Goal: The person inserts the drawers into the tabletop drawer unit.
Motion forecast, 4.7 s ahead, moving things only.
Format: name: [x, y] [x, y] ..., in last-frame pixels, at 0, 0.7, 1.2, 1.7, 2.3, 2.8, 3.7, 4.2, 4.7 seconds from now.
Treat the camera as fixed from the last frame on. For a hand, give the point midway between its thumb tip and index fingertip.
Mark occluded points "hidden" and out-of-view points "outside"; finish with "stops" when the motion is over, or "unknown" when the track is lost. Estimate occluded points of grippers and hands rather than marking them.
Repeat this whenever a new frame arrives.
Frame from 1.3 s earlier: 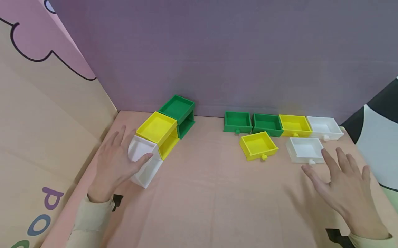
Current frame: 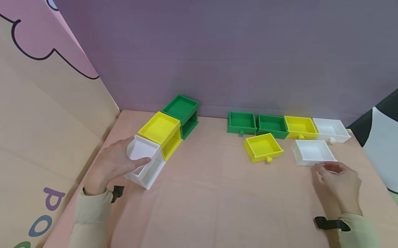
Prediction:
white plastic drawer: [313, 152] [314, 152] [313, 152] [315, 148] [294, 144] [272, 148] [237, 162] [218, 168] [201, 173]
right hand: [326, 163] [321, 163] [327, 162] [330, 158] [309, 154] [289, 157] [254, 169] [235, 175] [220, 179]

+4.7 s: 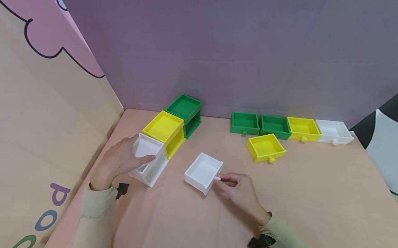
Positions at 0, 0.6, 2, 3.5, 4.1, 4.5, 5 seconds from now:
white plastic drawer: [203, 172] [184, 176] [167, 174] [166, 175] [167, 174] [164, 180] [167, 175]
right hand: [222, 178] [204, 180] [187, 178] [185, 180] [185, 181] [186, 179] [188, 175]

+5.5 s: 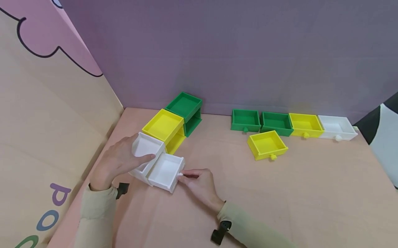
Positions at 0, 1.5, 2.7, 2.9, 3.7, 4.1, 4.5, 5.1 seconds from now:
white plastic drawer: [167, 172] [160, 171] [155, 169] stops
right hand: [187, 173] [181, 176] [170, 168] [170, 168] [170, 168] [173, 169] [184, 167] [221, 150]

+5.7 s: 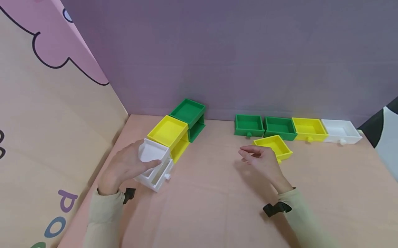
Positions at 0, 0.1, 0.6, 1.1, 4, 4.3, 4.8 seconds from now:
white plastic drawer: [341, 131] [341, 131] [341, 131] [341, 131] [345, 144] [346, 149] [351, 154]
right hand: [247, 148] [251, 148] [277, 145] [304, 141] [345, 155] [354, 159] [356, 163]

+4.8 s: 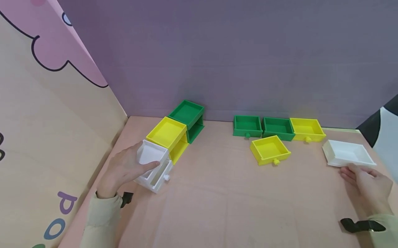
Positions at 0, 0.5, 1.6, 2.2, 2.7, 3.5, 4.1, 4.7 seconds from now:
white plastic drawer: [348, 154] [345, 153] [311, 151] [296, 153] [279, 156] [251, 166] [235, 171] [217, 175]
right hand: [354, 162] [348, 164] [318, 162] [305, 164] [291, 166] [265, 175] [250, 179] [233, 183]

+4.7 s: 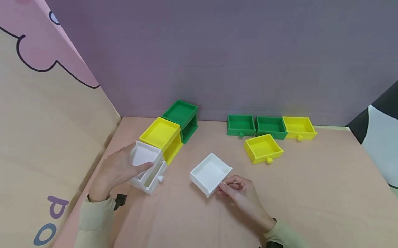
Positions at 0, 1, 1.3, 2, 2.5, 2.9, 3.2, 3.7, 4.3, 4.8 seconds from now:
white plastic drawer: [211, 174] [186, 179] [183, 179] [172, 180] [170, 180] [168, 178] [166, 178] [165, 178] stops
right hand: [227, 183] [205, 186] [202, 185] [192, 186] [191, 185] [189, 183] [187, 183] [187, 182] [186, 180] [184, 180]

